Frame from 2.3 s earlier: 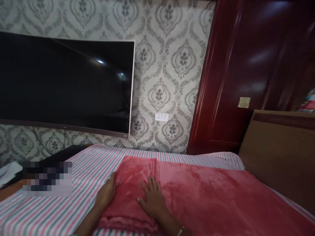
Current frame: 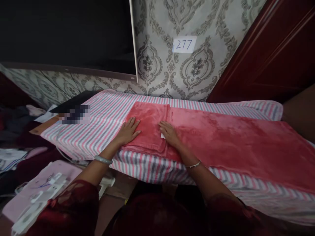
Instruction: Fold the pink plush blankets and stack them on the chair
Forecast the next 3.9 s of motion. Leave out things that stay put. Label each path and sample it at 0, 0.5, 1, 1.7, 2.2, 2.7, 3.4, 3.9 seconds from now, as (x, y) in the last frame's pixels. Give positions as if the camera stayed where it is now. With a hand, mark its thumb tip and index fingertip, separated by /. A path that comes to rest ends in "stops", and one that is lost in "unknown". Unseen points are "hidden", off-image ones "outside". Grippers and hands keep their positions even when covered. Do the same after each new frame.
pink plush blanket: (207, 139) (209, 139) (198, 135) (191, 131) (181, 131) (196, 134) (199, 132) (198, 133)
left hand: (140, 130)/(139, 120) (154, 142)/(156, 135) (158, 141)/(160, 135) (156, 142)/(160, 139) unknown
right hand: (160, 129)/(158, 124) (166, 133)/(164, 124) unknown

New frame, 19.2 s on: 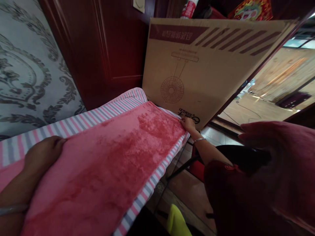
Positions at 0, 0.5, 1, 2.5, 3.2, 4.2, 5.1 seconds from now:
pink plush blanket: (101, 164) (100, 164) (101, 166) (101, 171) (92, 175) (109, 164) (109, 166)
left hand: (65, 139)/(61, 143) (63, 138)/(60, 143) (67, 138)/(62, 142) (51, 149)/(50, 150) (108, 144)/(105, 132) (107, 148)/(101, 134) (109, 145)/(99, 133)
right hand: (180, 120)/(180, 120) (180, 120)/(180, 120) (169, 128)/(169, 122) stops

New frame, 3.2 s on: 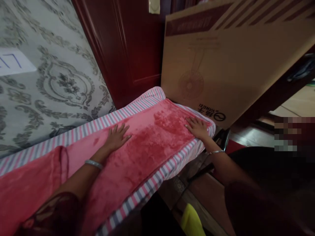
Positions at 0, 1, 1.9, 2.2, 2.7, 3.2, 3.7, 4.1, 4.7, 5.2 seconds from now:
pink plush blanket: (118, 157) (130, 151) (130, 153) (125, 155) (97, 181) (78, 195) (76, 195) (74, 197) (76, 194) (67, 202)
left hand: (129, 135)/(128, 126) (129, 139)/(125, 128) (130, 137)/(124, 127) (131, 137)/(124, 127) (122, 128)/(122, 128) (112, 143)/(110, 139) (87, 150)/(81, 143) (90, 155)/(82, 140) (89, 158)/(85, 146) (98, 220)/(106, 194)

